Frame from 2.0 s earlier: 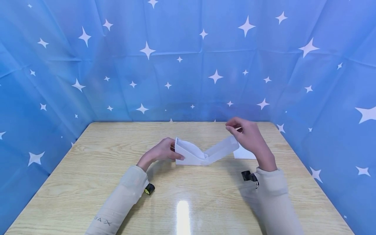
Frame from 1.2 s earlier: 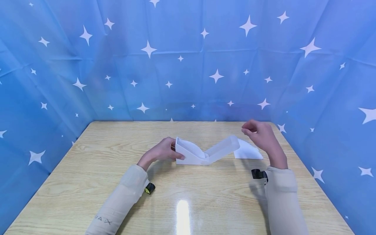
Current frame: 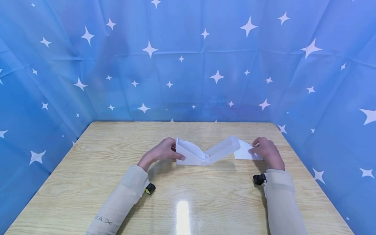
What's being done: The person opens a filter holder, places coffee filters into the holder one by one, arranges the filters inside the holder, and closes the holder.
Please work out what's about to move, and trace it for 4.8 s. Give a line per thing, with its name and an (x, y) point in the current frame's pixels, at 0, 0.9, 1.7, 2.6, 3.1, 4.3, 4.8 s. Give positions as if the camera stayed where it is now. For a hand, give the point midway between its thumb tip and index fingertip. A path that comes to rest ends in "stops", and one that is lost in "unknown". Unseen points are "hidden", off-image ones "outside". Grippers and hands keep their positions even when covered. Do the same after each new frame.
white paper coffee filter: (246, 151) (245, 149) (245, 146) (247, 135) (246, 131) (243, 124) (241, 122)
right hand: (257, 148) (257, 149) (258, 147) (261, 134) (261, 130) (260, 123) (258, 122)

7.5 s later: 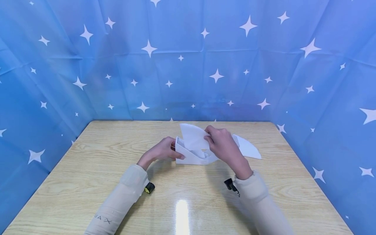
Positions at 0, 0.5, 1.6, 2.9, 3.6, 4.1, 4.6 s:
white paper coffee filter: (194, 137) (191, 139) (189, 142) (189, 144) stops
right hand: (209, 137) (206, 140) (202, 146) stops

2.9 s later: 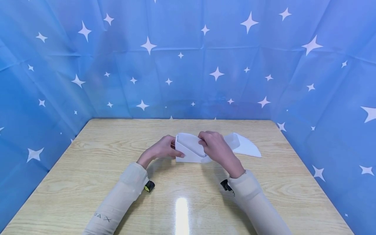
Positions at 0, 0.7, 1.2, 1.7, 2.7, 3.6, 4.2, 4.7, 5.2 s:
right hand: (204, 143) (203, 143) (204, 144) (204, 144) (201, 146) (214, 133) (230, 125) (240, 126) (247, 132)

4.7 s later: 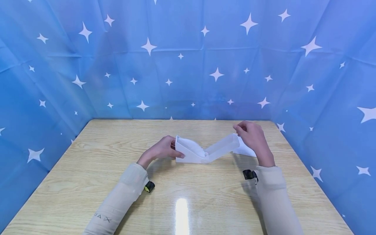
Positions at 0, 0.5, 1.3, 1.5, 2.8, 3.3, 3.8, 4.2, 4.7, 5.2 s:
white paper coffee filter: (244, 149) (244, 149) (245, 147) (244, 147) (246, 148) (245, 148) (246, 146) (247, 145) (247, 143) (248, 139)
right hand: (239, 127) (246, 132) (253, 142) (253, 143) (254, 145) (255, 144) (256, 144) (256, 142) (257, 140) (258, 135)

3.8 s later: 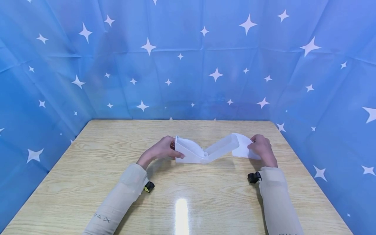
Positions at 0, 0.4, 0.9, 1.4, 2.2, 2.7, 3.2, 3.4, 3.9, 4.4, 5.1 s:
white paper coffee filter: (244, 146) (244, 145) (245, 143) (246, 139) (245, 129) (245, 125) (242, 121) (238, 120) (231, 120) (219, 123) (201, 131)
right hand: (255, 144) (255, 143) (256, 140) (257, 135) (259, 125) (261, 121) (257, 118) (254, 118) (246, 117) (234, 120) (215, 128)

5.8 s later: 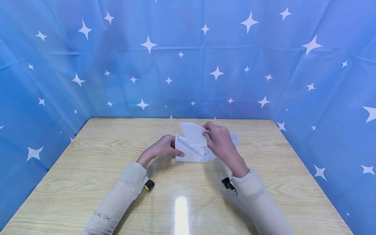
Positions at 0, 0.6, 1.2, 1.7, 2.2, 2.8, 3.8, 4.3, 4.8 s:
white paper coffee filter: (194, 135) (190, 140) (189, 140) (189, 141) (189, 142) stops
right hand: (207, 132) (203, 136) (202, 139) (202, 143) stops

